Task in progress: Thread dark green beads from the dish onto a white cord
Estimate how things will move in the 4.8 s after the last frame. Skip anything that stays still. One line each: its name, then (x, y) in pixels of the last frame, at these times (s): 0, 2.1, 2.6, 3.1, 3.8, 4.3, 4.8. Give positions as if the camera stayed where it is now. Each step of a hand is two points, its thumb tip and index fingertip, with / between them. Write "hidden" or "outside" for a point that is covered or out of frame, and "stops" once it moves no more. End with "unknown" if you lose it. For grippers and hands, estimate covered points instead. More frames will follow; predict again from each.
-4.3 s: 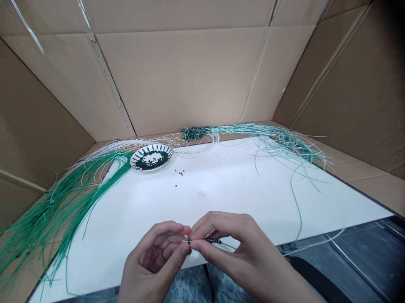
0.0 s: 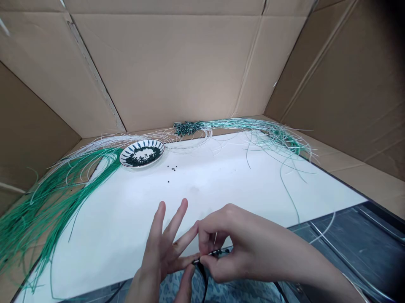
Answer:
white cord strung with dark green beads: (214, 253) (211, 231) (227, 194) (227, 202) stops
right hand: (214, 268)/(220, 269) (200, 240)/(200, 239) (215, 190)/(219, 197) (218, 199)/(219, 205) stops

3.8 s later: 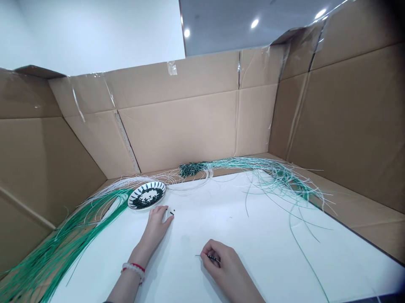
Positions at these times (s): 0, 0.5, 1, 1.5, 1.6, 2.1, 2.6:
white cord strung with dark green beads: (213, 258) (213, 258) (213, 258) (201, 256) (192, 261) (163, 281) (151, 290)
small bunch of dark green beads: (172, 213) (172, 213) (172, 213) (170, 233) (167, 243) (137, 276) (123, 284)
left hand: (172, 215)/(170, 207) (174, 215)/(173, 209) (175, 213)/(175, 209) (171, 227)/(175, 231) (167, 240)/(174, 244) (142, 268)/(151, 277) (129, 274)/(138, 284)
right hand: (205, 254)/(204, 263) (206, 255)/(204, 263) (206, 256)/(205, 264) (188, 249)/(188, 259) (179, 251)/(177, 262) (150, 276)/(148, 286) (138, 284)/(136, 296)

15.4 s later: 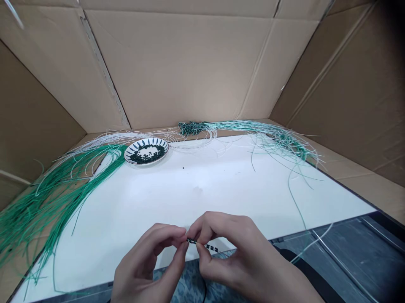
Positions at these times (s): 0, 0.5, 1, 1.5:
white cord strung with dark green beads: (207, 247) (208, 248) (205, 246) (194, 239)
left hand: (183, 244)/(188, 237) (184, 243)/(185, 237) (194, 240)/(177, 231) (186, 238)/(178, 230)
right hand: (203, 259)/(209, 258) (204, 257)/(208, 258) (197, 256)/(202, 258) (189, 241)/(191, 246)

